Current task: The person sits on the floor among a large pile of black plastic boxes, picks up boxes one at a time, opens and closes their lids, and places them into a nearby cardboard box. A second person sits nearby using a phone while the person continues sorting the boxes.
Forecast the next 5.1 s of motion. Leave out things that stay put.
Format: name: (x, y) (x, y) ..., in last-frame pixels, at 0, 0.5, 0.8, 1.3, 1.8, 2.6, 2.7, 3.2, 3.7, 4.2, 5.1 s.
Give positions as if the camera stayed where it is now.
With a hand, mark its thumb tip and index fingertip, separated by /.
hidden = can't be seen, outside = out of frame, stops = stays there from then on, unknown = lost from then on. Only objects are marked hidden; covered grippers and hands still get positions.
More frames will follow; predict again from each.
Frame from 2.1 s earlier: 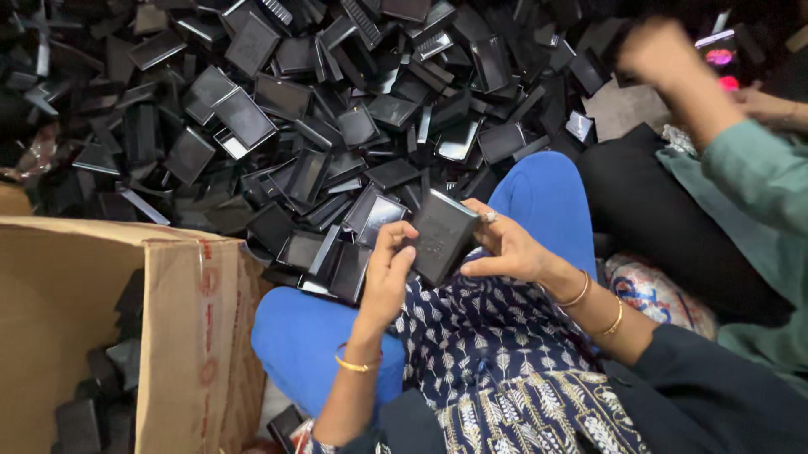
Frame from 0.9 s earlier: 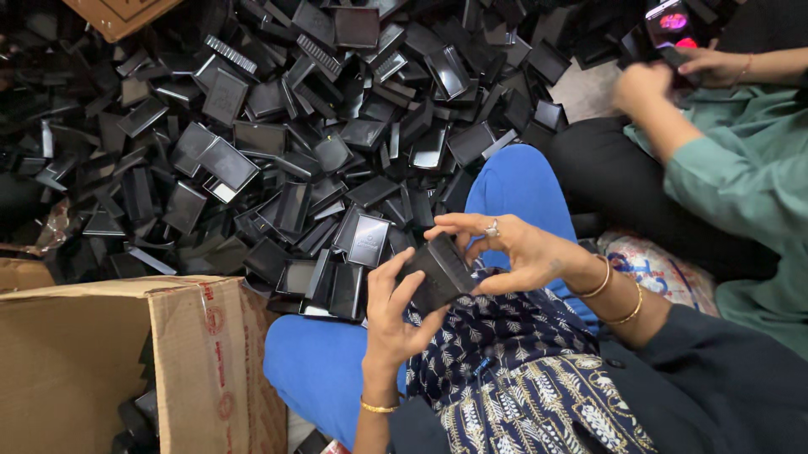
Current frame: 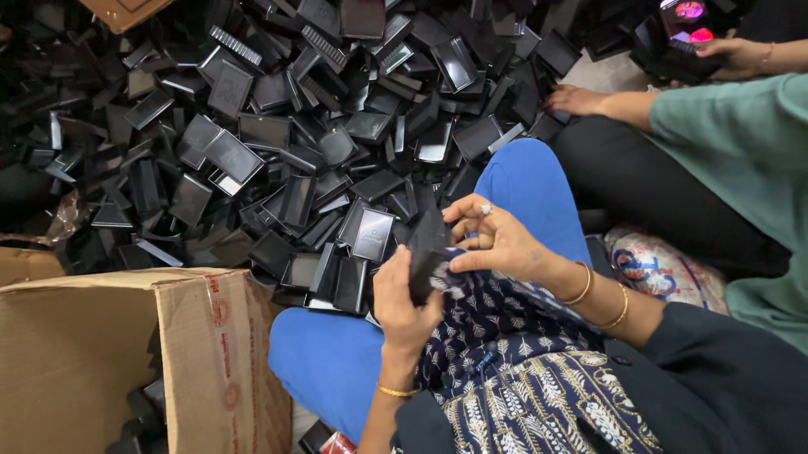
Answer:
black plastic box with ribbed edge: (428, 252) (414, 250) (356, 254) (404, 271) (426, 266) (480, 257) (482, 254) (509, 280) (501, 274) (500, 271) (520, 281)
left hand: (431, 279)/(403, 248) (416, 279)/(395, 247) (350, 280)/(339, 248) (403, 289)/(384, 260) (429, 287)/(402, 263) (473, 275)/(456, 239) (461, 270)/(448, 228) (491, 301)/(482, 257) (478, 286)/(477, 247) (485, 292)/(467, 242) (506, 312)/(486, 261)
right hand: (457, 262)/(450, 222) (472, 226)/(467, 207) (462, 241)/(453, 221) (443, 272)/(418, 233) (534, 222)/(538, 234) (482, 277)/(462, 230) (486, 272)/(466, 231) (519, 311)/(488, 259) (505, 297)/(478, 244) (514, 295)/(499, 241) (518, 304)/(522, 256)

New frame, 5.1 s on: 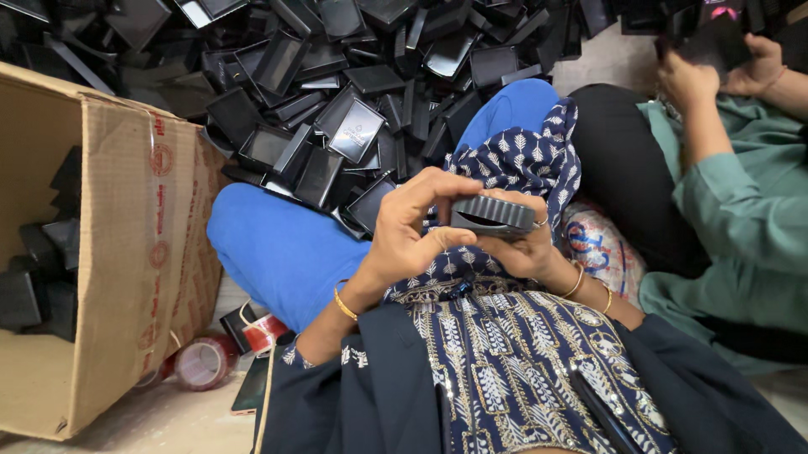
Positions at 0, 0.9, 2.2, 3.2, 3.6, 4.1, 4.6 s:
black plastic box with ribbed edge: (492, 217) (500, 202) (495, 196) (491, 195) (486, 197) (481, 198) (478, 196)
left hand: (474, 240)/(473, 186) (474, 225)/(478, 183) (485, 230)/(479, 185) (481, 201)/(475, 168) (473, 198)/(470, 168) (493, 210)/(478, 160) (478, 238)/(475, 194)
right hand: (477, 241)/(500, 196) (482, 228)/(505, 184) (507, 199)/(496, 180) (510, 184)/(497, 175) (505, 202)/(497, 181) (516, 184)/(494, 151) (493, 234)/(500, 174)

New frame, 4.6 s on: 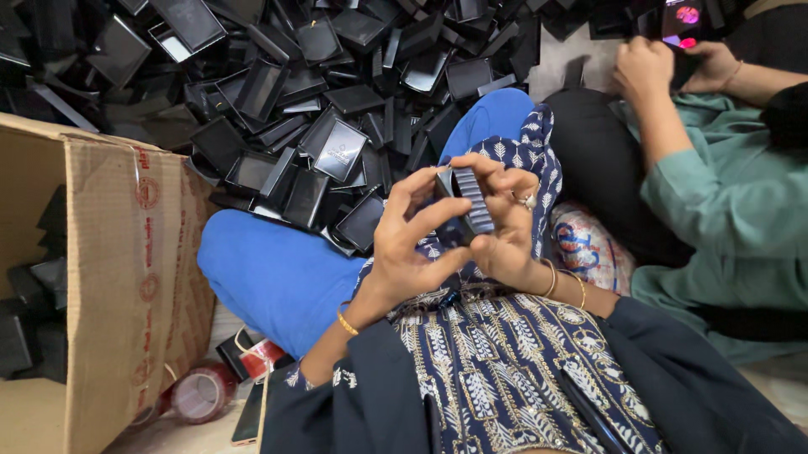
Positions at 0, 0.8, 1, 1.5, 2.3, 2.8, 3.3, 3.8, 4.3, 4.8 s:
black plastic box with ribbed edge: (463, 206) (486, 207) (478, 207) (467, 221) (462, 211) (452, 202) (442, 198) (458, 193) (459, 194) (463, 198)
left hand: (467, 247)/(461, 203) (487, 281)/(514, 250) (477, 237)/(462, 212) (424, 197)/(441, 176) (428, 219)/(442, 169) (435, 209)/(438, 168) (431, 198)/(434, 171) (452, 215)/(429, 169) (465, 226)/(434, 174) (474, 231)/(447, 177)
right hand: (481, 242)/(483, 182) (525, 171)/(475, 166) (519, 214)/(478, 176) (504, 286)/(469, 223) (491, 269)/(461, 209) (461, 245)/(442, 198) (432, 243)/(429, 204) (474, 208)/(484, 152) (478, 216)/(482, 156) (473, 218)/(471, 163)

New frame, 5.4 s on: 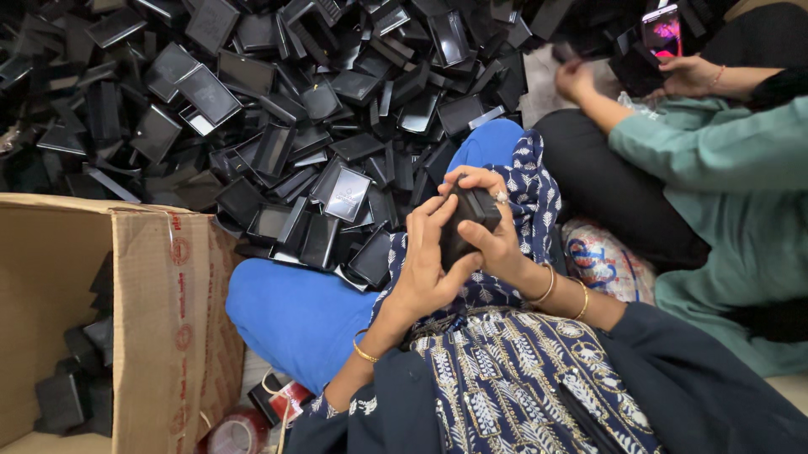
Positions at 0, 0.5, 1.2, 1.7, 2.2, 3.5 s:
left hand: (478, 258)/(450, 199) (477, 254)/(452, 200) (479, 258)/(452, 201) (478, 260)/(447, 204) (481, 258)/(457, 203) (404, 218)/(385, 193)
right hand: (462, 225)/(464, 185) (460, 213)/(459, 187) (457, 211)/(455, 189) (452, 215)/(451, 194) (479, 178)/(467, 176) (449, 15)/outside

